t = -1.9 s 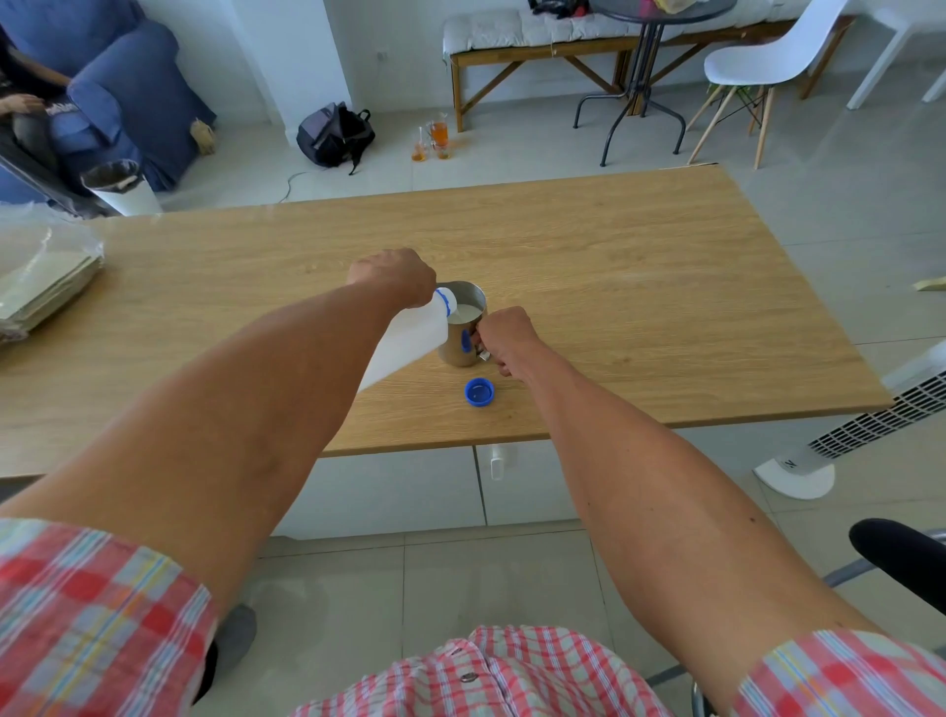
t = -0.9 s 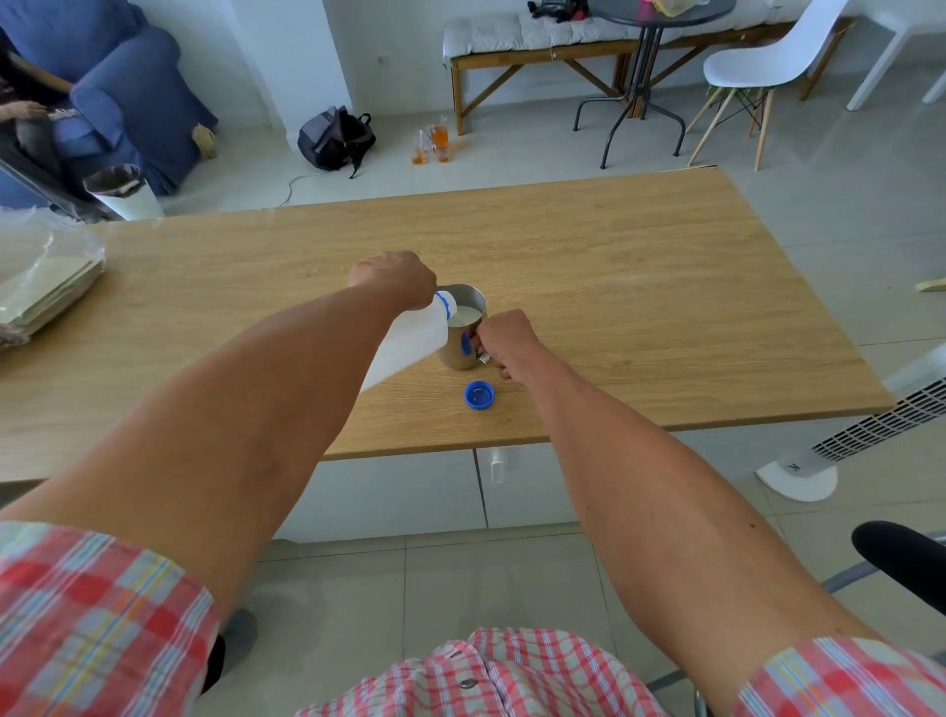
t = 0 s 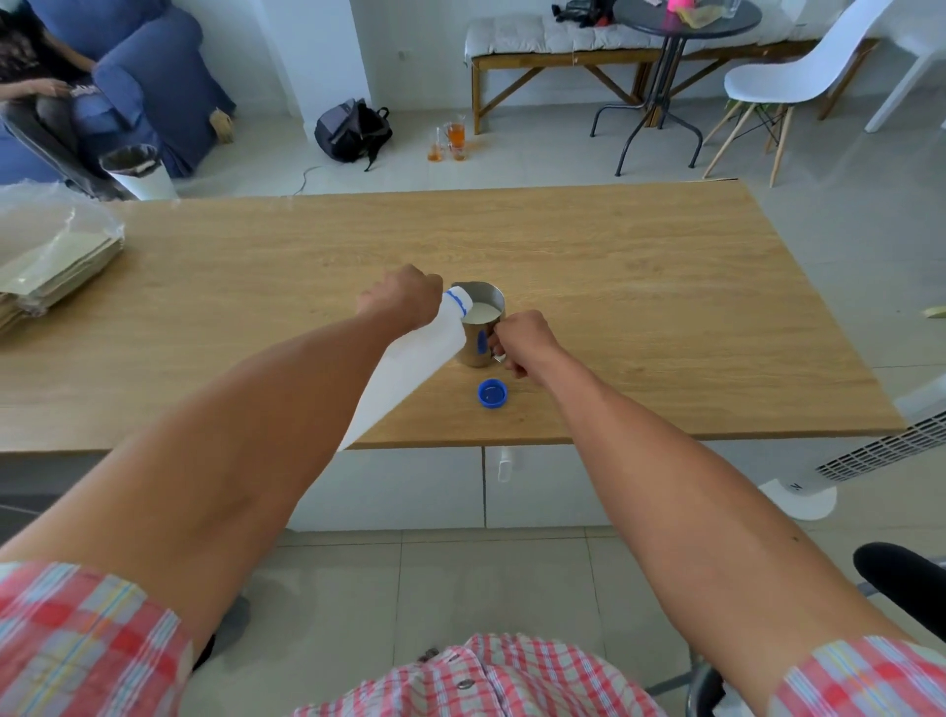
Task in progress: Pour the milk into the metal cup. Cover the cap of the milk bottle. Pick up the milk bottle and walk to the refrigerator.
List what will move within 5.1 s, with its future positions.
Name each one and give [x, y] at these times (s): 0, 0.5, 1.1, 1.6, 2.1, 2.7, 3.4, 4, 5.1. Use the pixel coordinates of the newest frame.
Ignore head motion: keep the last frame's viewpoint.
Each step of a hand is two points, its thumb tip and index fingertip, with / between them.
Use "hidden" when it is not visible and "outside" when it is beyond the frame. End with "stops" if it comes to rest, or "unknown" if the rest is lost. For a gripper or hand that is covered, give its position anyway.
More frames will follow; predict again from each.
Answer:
white plastic milk bottle: [405, 364] [383, 336] [384, 335] [382, 341] [385, 344] [384, 342] [381, 338] [369, 342] [274, 375]
blue bottle cap: [492, 393] [492, 393] [475, 384] [391, 256] [365, 261] [364, 261] [353, 255] [358, 256] [199, 302]
left hand: [423, 287]/[417, 306] [354, 251]/[346, 279] [337, 301]/[334, 330] [335, 301]/[342, 333] [335, 305]/[335, 330] [329, 305]/[337, 332] [326, 303]/[336, 330] [323, 301]/[324, 334] [183, 366]/[211, 396]
right hand: [510, 341]/[494, 347] [515, 357]/[516, 358] [458, 398]/[469, 383] [397, 283]/[392, 251] [390, 271]/[347, 257] [358, 280]/[353, 257] [335, 264]/[370, 256] [447, 328]/[441, 344] [313, 361]/[313, 393]

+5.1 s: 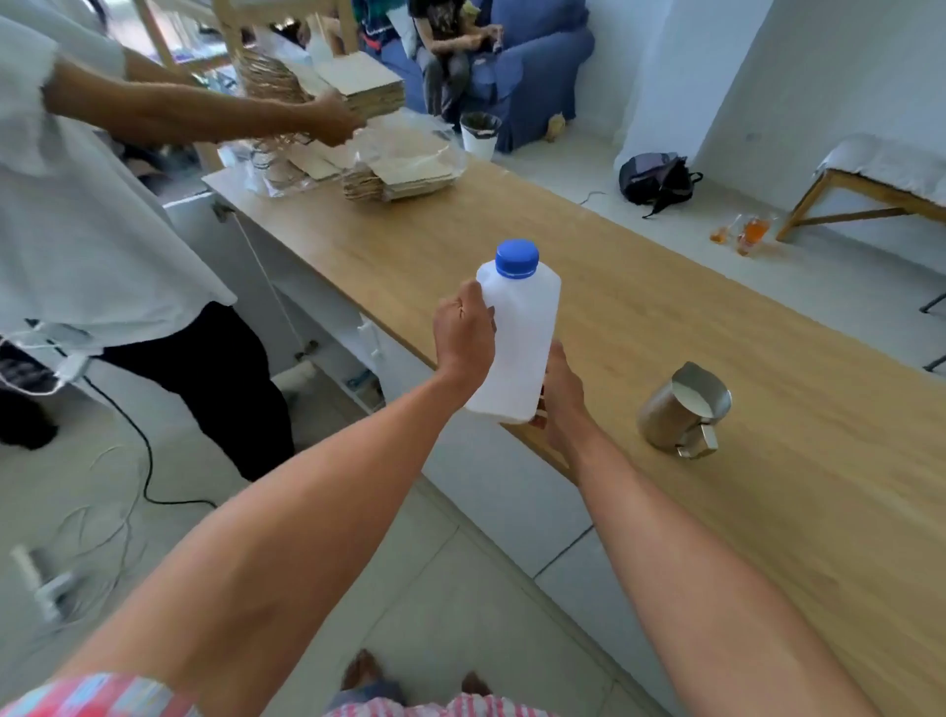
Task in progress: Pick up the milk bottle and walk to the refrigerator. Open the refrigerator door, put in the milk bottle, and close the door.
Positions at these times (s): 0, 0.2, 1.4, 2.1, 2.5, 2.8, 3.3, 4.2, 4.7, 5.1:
white plastic milk bottle: [514, 337] [428, 341] outside hidden hidden hidden hidden hidden outside outside
blue bottle cap: [516, 257] [410, 259] hidden hidden hidden hidden hidden hidden hidden outside
left hand: [474, 292]/[480, 324] [375, 302]/[384, 335] unknown
right hand: [540, 346]/[520, 368] [463, 340]/[444, 366] outside unknown

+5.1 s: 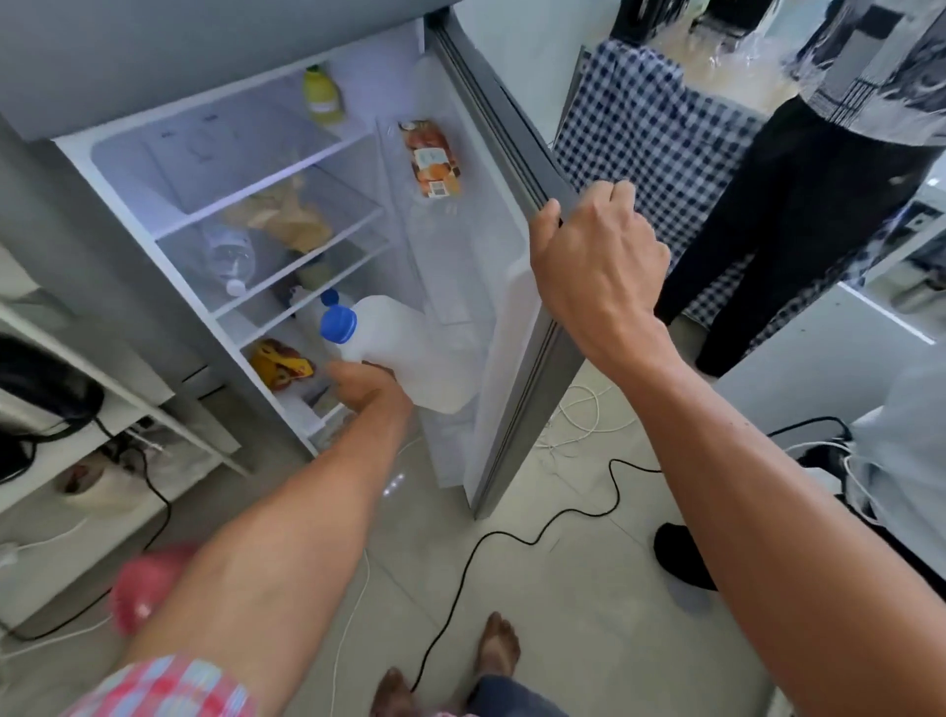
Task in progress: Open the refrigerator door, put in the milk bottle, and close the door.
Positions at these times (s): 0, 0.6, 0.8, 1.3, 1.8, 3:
white plastic milk bottle: [408, 352] [441, 370] [453, 364] [450, 364] hidden hidden
blue bottle cap: [338, 324] [410, 314] [440, 305] [455, 308] hidden hidden
gray lower refrigerator door: [503, 288] [501, 284] [499, 287] [491, 294] [421, 326] [388, 270]
left hand: [327, 357]/[357, 349] [394, 345]/[416, 348] [414, 343]/[429, 348] [389, 325]/[405, 330] [318, 288]/[338, 294] [258, 234]/[164, 192]
right hand: [561, 195]/[584, 221] [556, 197]/[582, 221] [556, 194]/[585, 217] [545, 194]/[575, 212] [395, 206]/[430, 227] [291, 205]/[285, 128]

